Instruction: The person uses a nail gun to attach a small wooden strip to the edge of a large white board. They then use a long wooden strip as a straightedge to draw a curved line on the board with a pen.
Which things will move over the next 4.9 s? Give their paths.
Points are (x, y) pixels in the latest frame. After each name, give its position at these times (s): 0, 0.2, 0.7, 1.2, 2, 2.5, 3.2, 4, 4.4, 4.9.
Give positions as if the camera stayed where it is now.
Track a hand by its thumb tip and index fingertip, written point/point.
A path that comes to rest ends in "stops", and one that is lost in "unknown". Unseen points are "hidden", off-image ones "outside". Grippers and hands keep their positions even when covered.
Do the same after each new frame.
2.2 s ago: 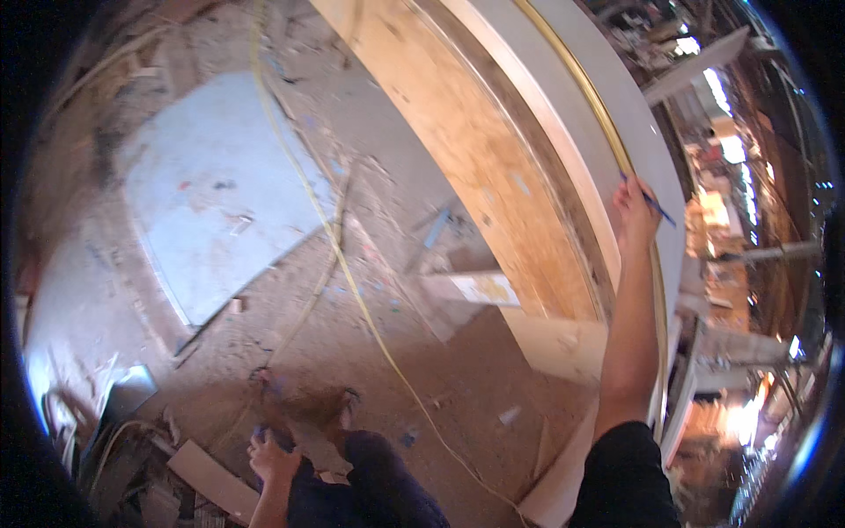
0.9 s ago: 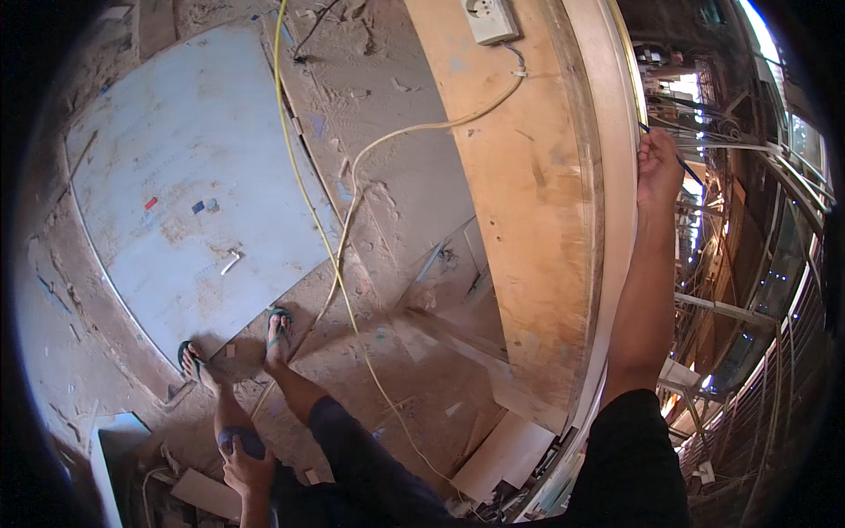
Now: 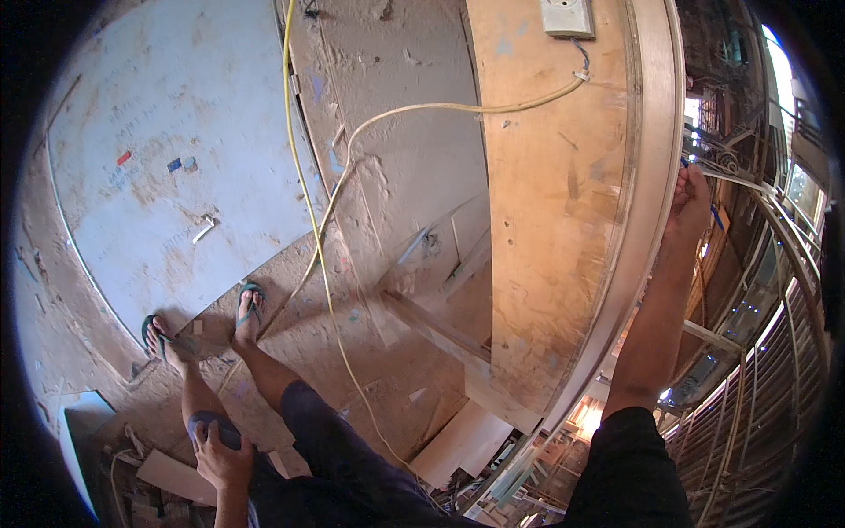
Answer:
blue pen: (704, 195) (705, 195) (699, 194) (671, 184) (656, 187) (672, 176) hidden hidden hidden hidden
left hand: (240, 444)/(211, 427) (238, 443)/(210, 425) (236, 440)/(208, 424) (232, 424)/(192, 409) (120, 363)/(83, 300) unknown
right hand: (692, 167)/(688, 172) (694, 168)/(690, 172) (688, 167)/(685, 167) (663, 157)/(663, 153) (659, 170)/(659, 161) (675, 153)/(674, 149) unknown

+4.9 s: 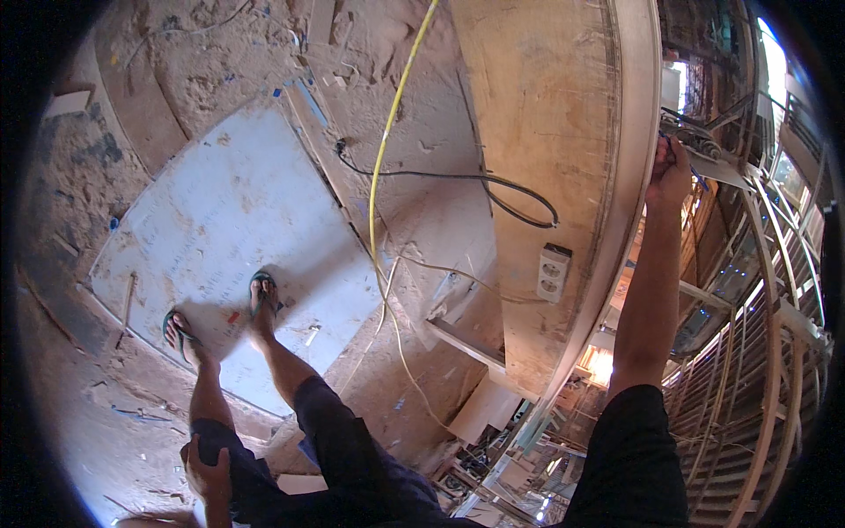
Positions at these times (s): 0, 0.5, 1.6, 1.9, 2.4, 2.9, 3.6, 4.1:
blue pen: (683, 160) (662, 160) hidden hidden hidden hidden hidden hidden
left hand: (222, 454)/(193, 435) (227, 429)/(197, 417) (76, 311)/(49, 263) (68, 313)/(45, 276) (57, 287)/(40, 269) (60, 300)/(44, 282) (80, 227)/(64, 210) unknown
right hand: (673, 138)/(664, 142) (653, 140)/(648, 139) unknown

